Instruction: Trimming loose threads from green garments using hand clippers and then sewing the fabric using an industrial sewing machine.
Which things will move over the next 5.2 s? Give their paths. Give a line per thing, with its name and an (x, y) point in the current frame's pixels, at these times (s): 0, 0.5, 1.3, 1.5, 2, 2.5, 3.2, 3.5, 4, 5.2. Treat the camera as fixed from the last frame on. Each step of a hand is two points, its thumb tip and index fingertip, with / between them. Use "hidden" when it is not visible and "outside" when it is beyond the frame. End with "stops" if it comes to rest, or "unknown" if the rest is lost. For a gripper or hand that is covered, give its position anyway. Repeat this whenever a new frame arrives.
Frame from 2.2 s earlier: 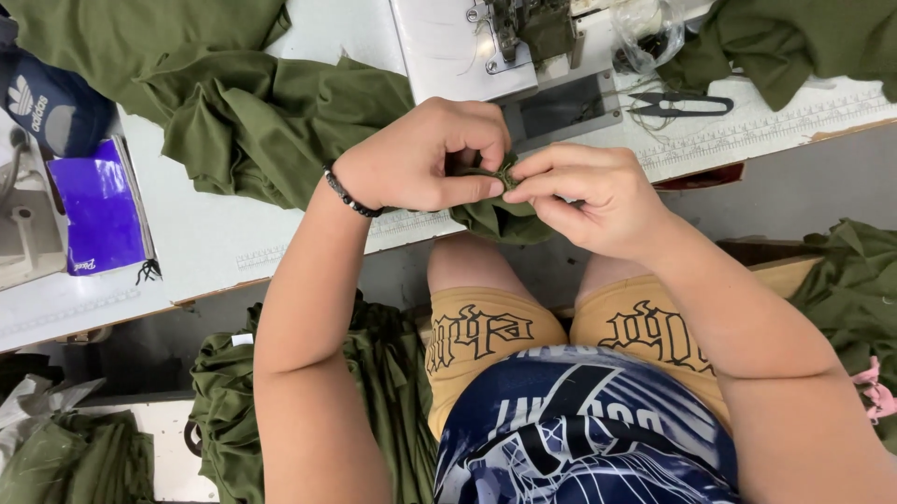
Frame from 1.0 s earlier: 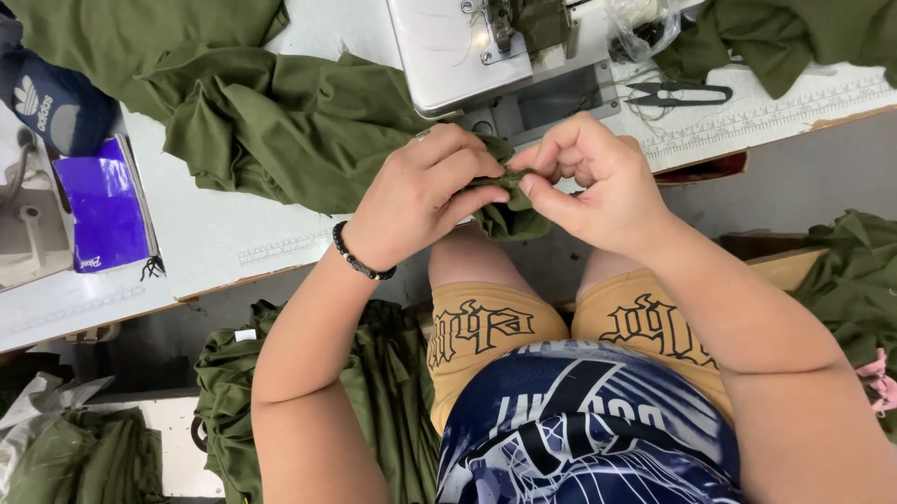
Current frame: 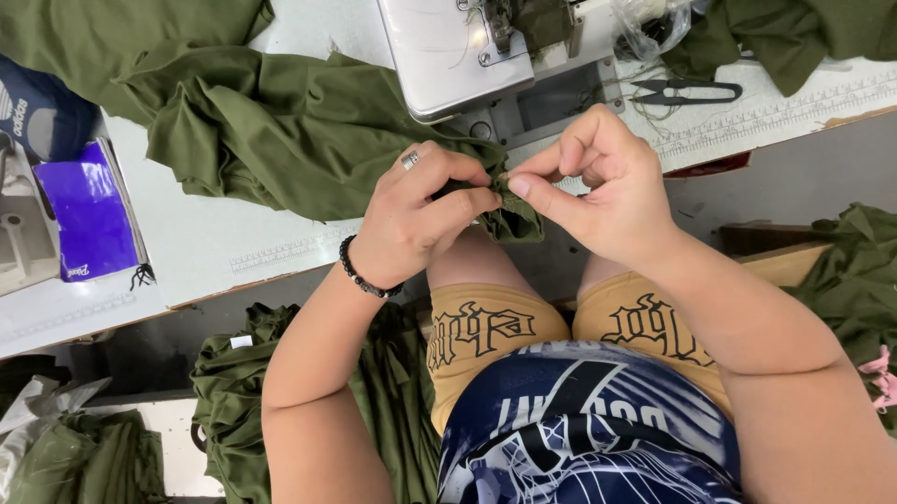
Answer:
olive green garment: (322, 132) (323, 133) (320, 132) (318, 129) (318, 129) (319, 125) (323, 100) (320, 98) (308, 118) (320, 135)
left hand: (480, 185)/(491, 197) (484, 185)/(493, 198) (484, 190)/(490, 201) (490, 191)/(492, 198) (494, 179)/(483, 145) (464, 113)/(469, 105) outside outside unknown
right hand: (519, 182)/(569, 169) (521, 190)/(570, 177) (511, 213)/(567, 201) (521, 201)/(569, 199) (527, 183)/(508, 199) (538, 129)/(511, 126) (516, 47)/(556, 51) (517, 41)/(554, 53) (521, 46)/(544, 67) (487, 189)/(511, 162)

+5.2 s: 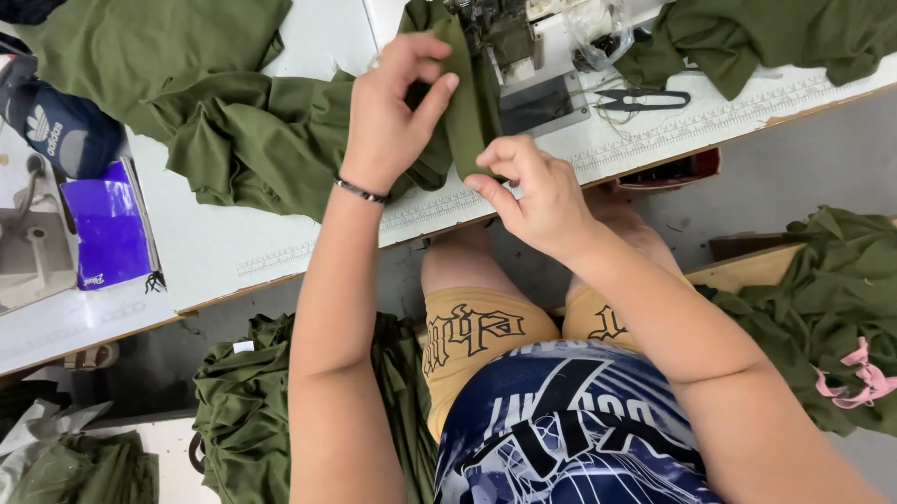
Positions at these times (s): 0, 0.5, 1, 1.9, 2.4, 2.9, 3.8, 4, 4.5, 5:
olive green garment: (325, 137) (293, 142) (314, 144) (369, 107) (363, 107) (371, 107) (380, 107) (381, 113) stops
left hand: (447, 79)/(440, 56) (451, 176)/(430, 163) (477, 154)/(468, 122) (476, 157)/(478, 159) (479, 184)/(476, 182) (483, 170)/(486, 165) (490, 208)/(474, 199) (470, 213)/(468, 217) (457, 218)/(467, 224) (476, 216)/(491, 217)
right hand: (474, 184)/(494, 159) (494, 124)/(469, 86) (475, 181)/(486, 115) (485, 204)/(501, 213) (480, 220)/(515, 201) (483, 205)/(519, 191) (501, 216)/(525, 213) (503, 180)/(527, 174) (498, 135)/(518, 127) (500, 126)/(487, 114)

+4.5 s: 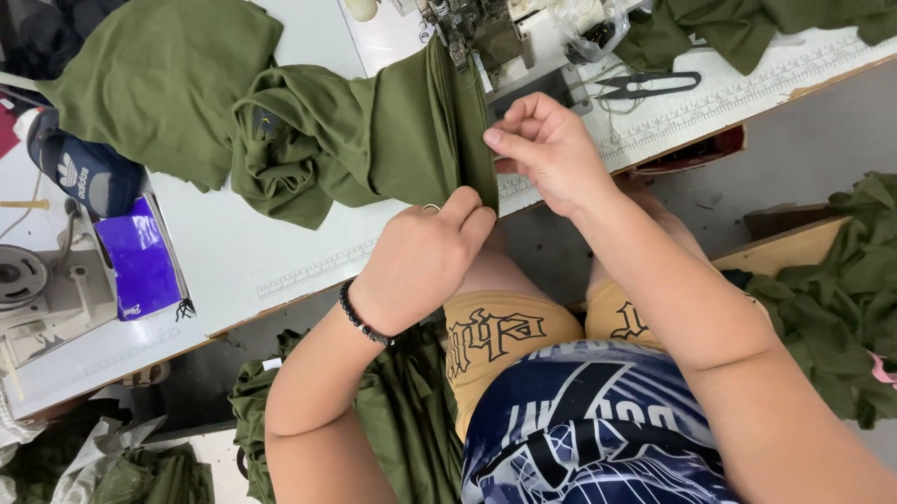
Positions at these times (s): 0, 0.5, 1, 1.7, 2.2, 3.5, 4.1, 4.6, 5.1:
olive green garment: (364, 134) (363, 129) (367, 128) (338, 132) (377, 158) (367, 140) (367, 138) (377, 133) (333, 124)
left hand: (454, 225)/(464, 230) (473, 221)/(488, 221) (465, 225)/(477, 230) (413, 164)/(439, 154) (388, 111)/(383, 103) (396, 65)/(430, 40) (402, 51)/(427, 44) (415, 44)/(417, 45) (437, 180)/(455, 166)
right hand: (491, 135)/(511, 124) (493, 125)/(479, 113) (482, 114)/(510, 120) (485, 205)/(492, 165) (490, 158)/(499, 138) (451, 153)/(461, 146) (468, 161)/(478, 147) (470, 182)/(481, 184) (461, 198)/(475, 191)

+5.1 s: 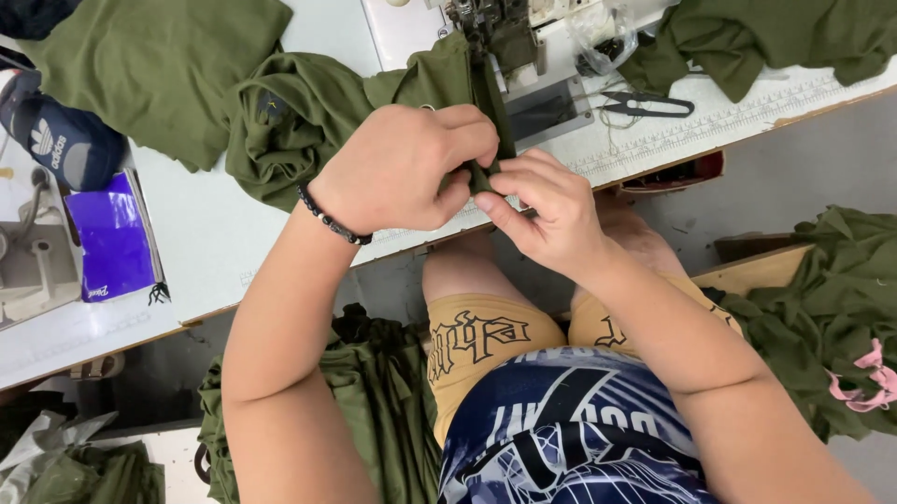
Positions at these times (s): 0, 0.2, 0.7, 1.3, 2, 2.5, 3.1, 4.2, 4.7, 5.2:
olive green garment: (357, 115) (358, 115) (363, 106) (363, 101) (372, 105) (376, 103) (374, 124) (364, 133) (375, 155) (380, 133)
left hand: (456, 180)/(474, 167) (465, 191)/(462, 185) (430, 170)/(423, 161) (429, 150)/(421, 148) (468, 173)/(462, 157) (472, 194)/(462, 171) (471, 201)/(460, 215) (480, 187)/(489, 182) (441, 86)/(453, 78) (423, 68)/(431, 69)
right hand: (479, 199)/(491, 193) (475, 206)/(483, 196) (461, 184)/(472, 175) (466, 174)/(486, 176) (505, 205)/(529, 197) (497, 207)/(516, 209) (502, 140)/(513, 140) (502, 143)/(510, 128) (505, 196)/(518, 171) (510, 197)/(524, 186)

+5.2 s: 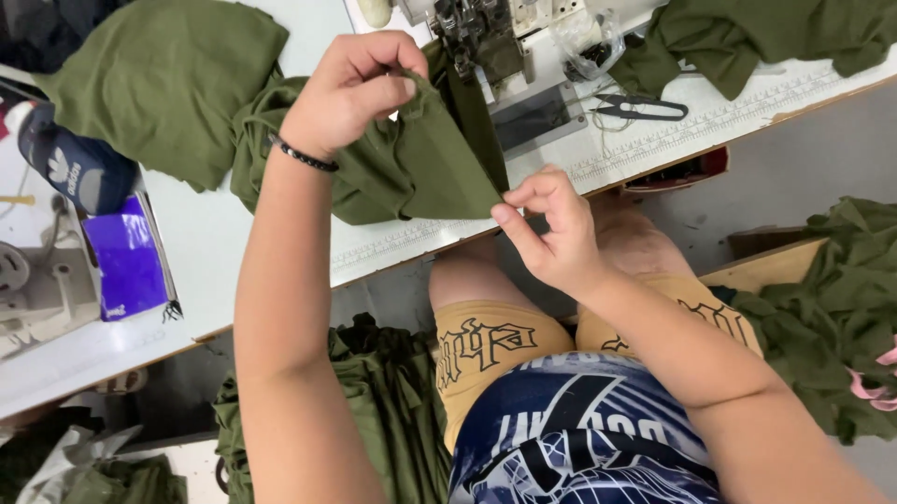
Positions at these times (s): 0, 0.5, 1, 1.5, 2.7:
olive green garment: (371, 154) (363, 145) (378, 168) (375, 164) (355, 168)
left hand: (411, 88)/(419, 89) (458, 212)/(453, 217) (487, 240)/(486, 235) (499, 233)/(490, 240) (470, 161)/(478, 175)
right hand: (503, 210)/(517, 198) (503, 167)/(499, 150) (502, 135)/(507, 129) (484, 123)/(510, 111) (486, 118)/(507, 108)

